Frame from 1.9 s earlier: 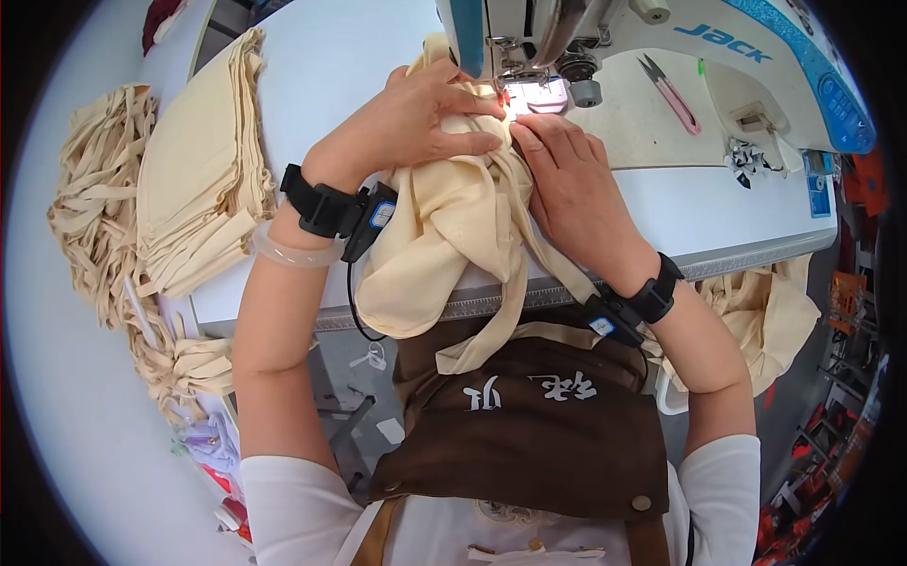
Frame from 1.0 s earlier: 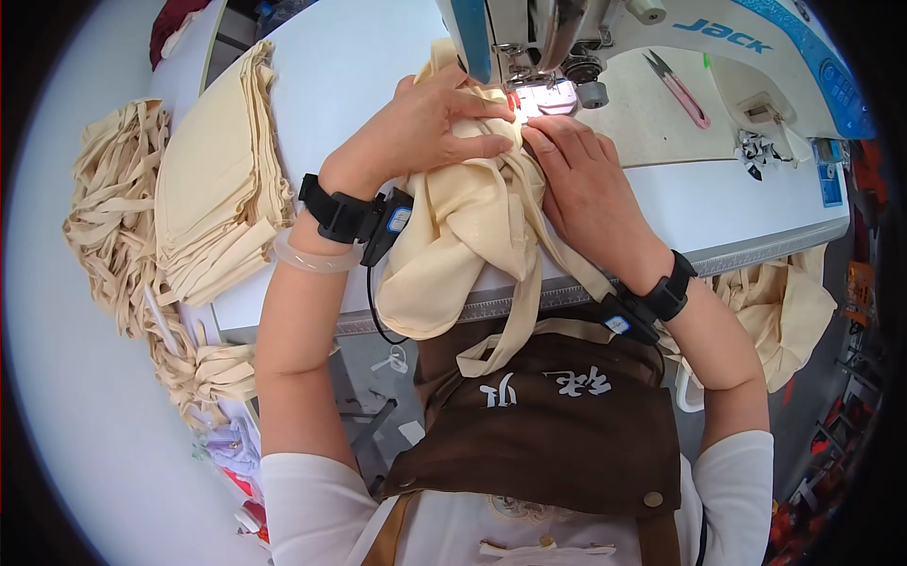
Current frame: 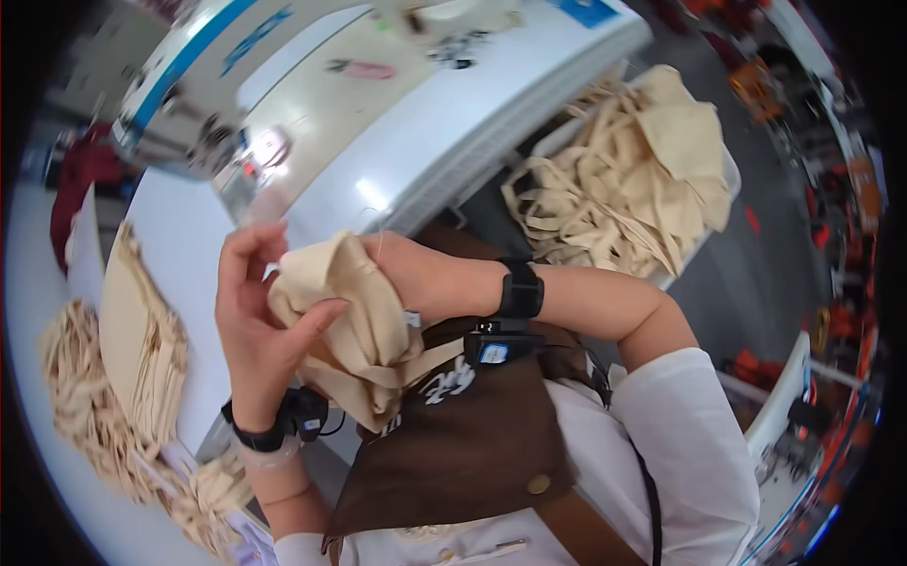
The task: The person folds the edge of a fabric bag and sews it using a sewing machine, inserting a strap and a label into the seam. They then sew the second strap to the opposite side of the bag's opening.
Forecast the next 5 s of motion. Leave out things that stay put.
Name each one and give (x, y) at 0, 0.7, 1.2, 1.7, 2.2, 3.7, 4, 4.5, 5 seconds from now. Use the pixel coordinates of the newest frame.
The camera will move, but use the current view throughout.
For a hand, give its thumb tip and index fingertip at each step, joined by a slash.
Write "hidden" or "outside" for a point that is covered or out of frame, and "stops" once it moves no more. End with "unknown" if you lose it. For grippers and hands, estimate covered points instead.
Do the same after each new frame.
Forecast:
cream fabric bag with straps: (354, 328) (731, 127) (662, 147) (652, 133) (649, 139) (480, 281) stops
cream fabric bag body: (130, 333) (130, 333) (130, 333) (130, 333) (125, 322) (152, 284) (159, 268) (174, 260) (189, 258)
left hand: (343, 293)/(293, 271) (466, 281)/(488, 203) (214, 358)/(205, 336) (184, 450)/(179, 443) (144, 328)/(146, 336) (166, 383)/(175, 381) (190, 363)/(195, 364) (184, 370)/(192, 367) (191, 386)/(193, 388)
right hand: (339, 307)/(317, 277) (786, 182)/(788, 157) (641, 168)/(655, 148) (618, 192)/(621, 171) (619, 198)/(629, 206) (148, 349)/(159, 340) (174, 356)/(175, 339) (184, 359)/(180, 330) (194, 388)/(183, 351)

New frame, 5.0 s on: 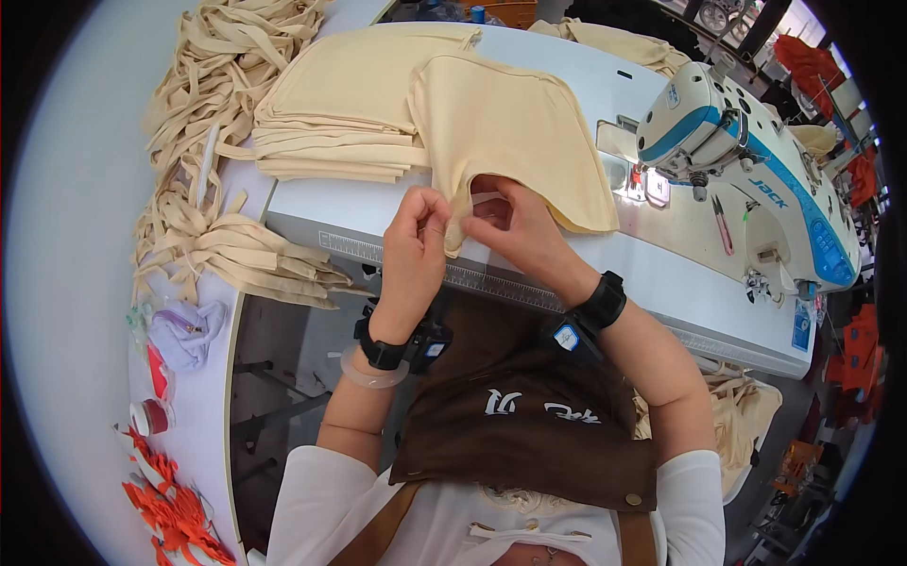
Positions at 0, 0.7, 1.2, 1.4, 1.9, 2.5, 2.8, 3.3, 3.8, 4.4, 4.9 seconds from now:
cream fabric bag body: (507, 130) (507, 126) (535, 157) (531, 158) (536, 182) (528, 199) (534, 198) (512, 172) (532, 141) (534, 185) (526, 180)
left hand: (441, 210)/(444, 215) (455, 240)/(477, 214) (446, 176)/(458, 115) (408, 191)/(414, 127) (488, 258)/(509, 218) (489, 256)/(523, 236) (492, 255)/(534, 232) (493, 261)/(506, 246) (537, 186)/(535, 184) (510, 256)/(525, 233) (504, 257)/(516, 240)
right hand: (458, 222)/(466, 181) (480, 182)/(479, 159) (527, 211)/(531, 204) (586, 218)/(593, 200) (629, 247)/(627, 232) (640, 265)/(646, 256) (578, 304)/(576, 283) (587, 228)/(584, 219) (572, 243)/(575, 246) (570, 267)/(566, 258) (547, 227)/(544, 210)

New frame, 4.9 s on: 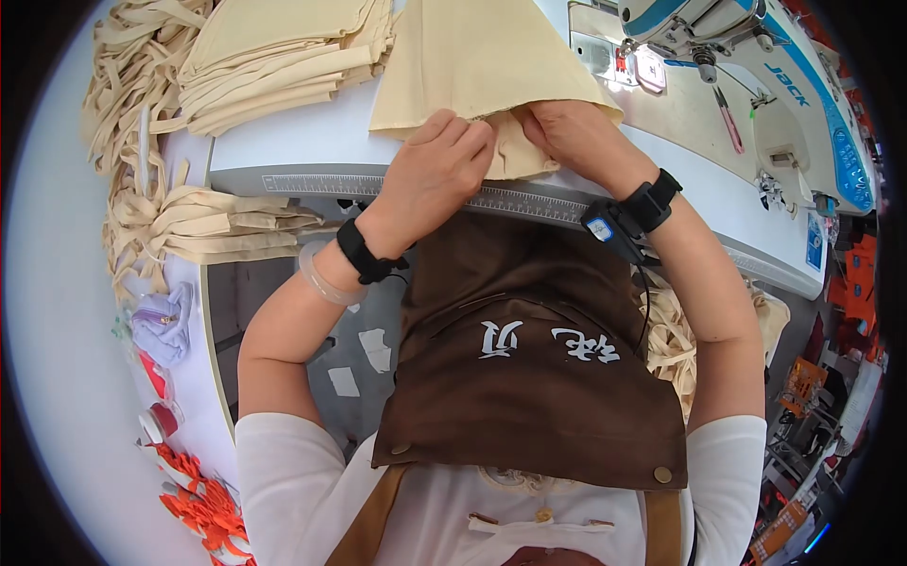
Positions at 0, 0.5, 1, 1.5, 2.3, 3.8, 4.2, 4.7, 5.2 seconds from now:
left hand: (471, 159)/(483, 137) (491, 147)/(457, 126) (463, 115)/(451, 100) (445, 116)/(474, 80) (466, 176)/(478, 138) (464, 128)/(449, 132) (468, 127)/(469, 109) (475, 145)/(503, 121) (474, 125)/(513, 120)
right hand: (521, 120)/(515, 100) (538, 105)/(530, 79) (513, 121)/(508, 110) (537, 121)/(519, 99) (537, 161)/(501, 130) (516, 119)/(522, 118) (513, 117)/(522, 115) (531, 99)/(532, 95) (529, 98)/(527, 99)

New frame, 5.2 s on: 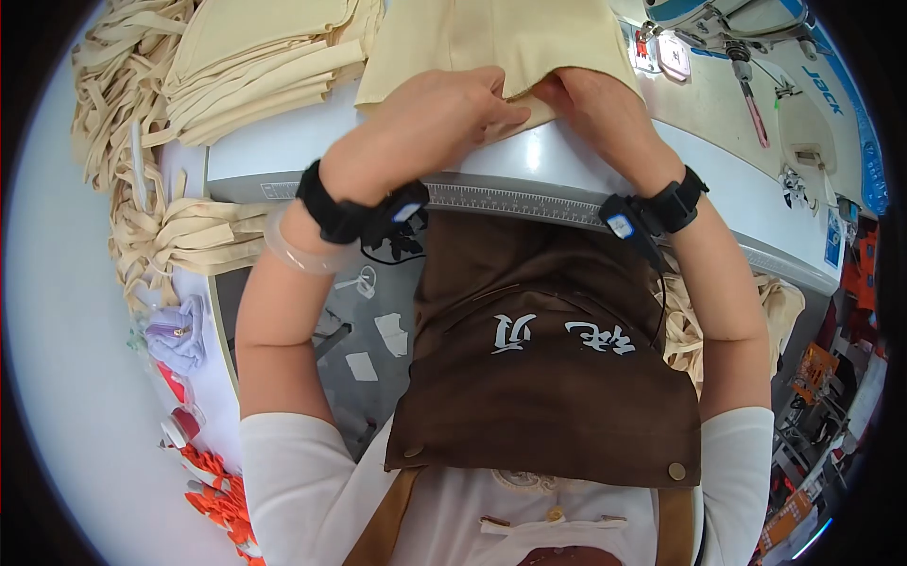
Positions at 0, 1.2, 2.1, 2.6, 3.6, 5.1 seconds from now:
cream fabric bag body: (496, 42) (502, 66) (502, 81) (495, 86) (496, 85) (517, 24)
left hand: (483, 122)/(525, 115) (587, 171)/(595, 133) (590, 133)/(610, 129) (589, 171)/(628, 148) (602, 176)/(629, 101) (645, 89)/(614, 28)
right hand: (543, 89)/(540, 89) (617, 221)/(616, 216) (618, 173)/(624, 141) (613, 178)/(625, 143) (611, 194)/(629, 147) (655, 102)/(654, 66)

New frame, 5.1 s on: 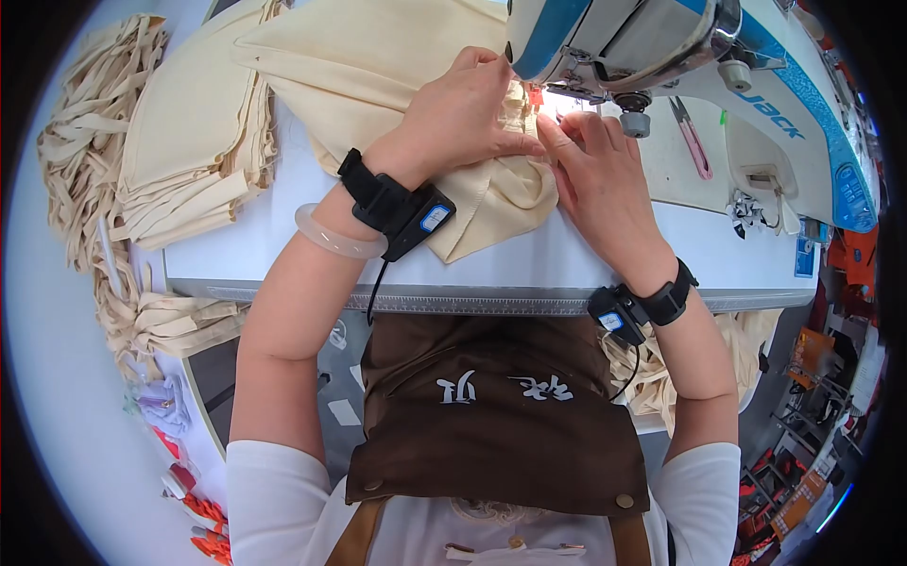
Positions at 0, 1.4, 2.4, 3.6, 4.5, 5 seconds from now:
cream fabric strap: hidden hidden hidden (209, 314) (246, 353) (342, 357)
left hand: (538, 153)/(503, 84) (514, 185)/(541, 147) (518, 184)/(525, 151) (240, 314)/(246, 309) (148, 348)/(154, 329) (176, 333)/(184, 317)
right hand: (552, 166)/(546, 123) (555, 188)/(542, 154) (563, 178)/(543, 146) (576, 171)/(559, 142) (466, 346)/(463, 344) (765, 358)/(762, 362)

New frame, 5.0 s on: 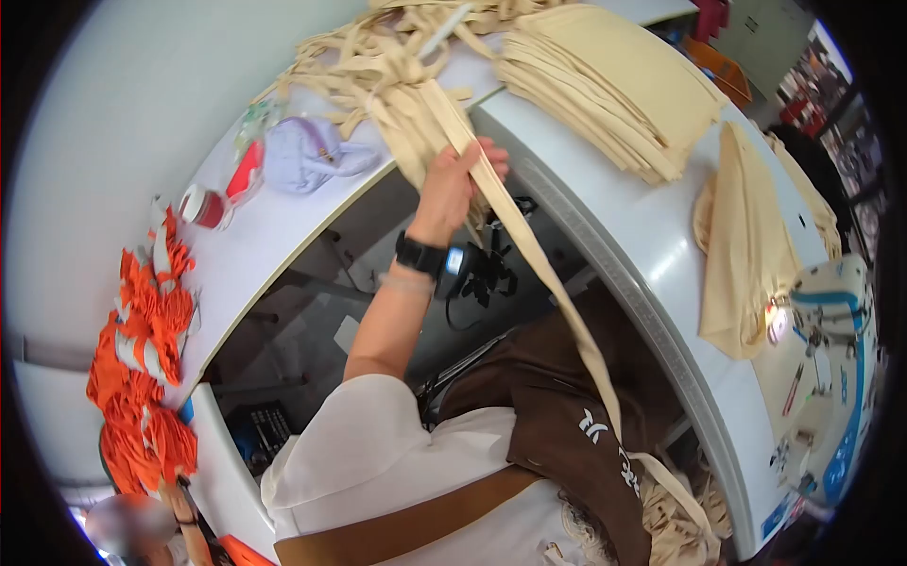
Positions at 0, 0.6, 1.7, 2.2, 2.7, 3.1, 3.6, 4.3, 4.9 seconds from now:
cream fabric strap: (574, 318) (674, 398) (730, 450) (701, 446) (691, 451) (689, 452) (686, 452) (692, 450) (700, 448)
left hand: (474, 142)/(486, 144) (701, 388)/(697, 379) (747, 346)/(765, 332) (747, 350)/(765, 333) (747, 348)/(762, 331) (747, 348)/(762, 334) (747, 349)/(763, 333) (742, 349)/(766, 326) (744, 346)/(768, 327)
right hand: (722, 553)/(713, 559) (737, 352)/(728, 354) (793, 376)/(792, 380) (770, 322)/(770, 332) (765, 328)/(769, 337) (766, 322)/(771, 332) (768, 318)/(769, 334) stops

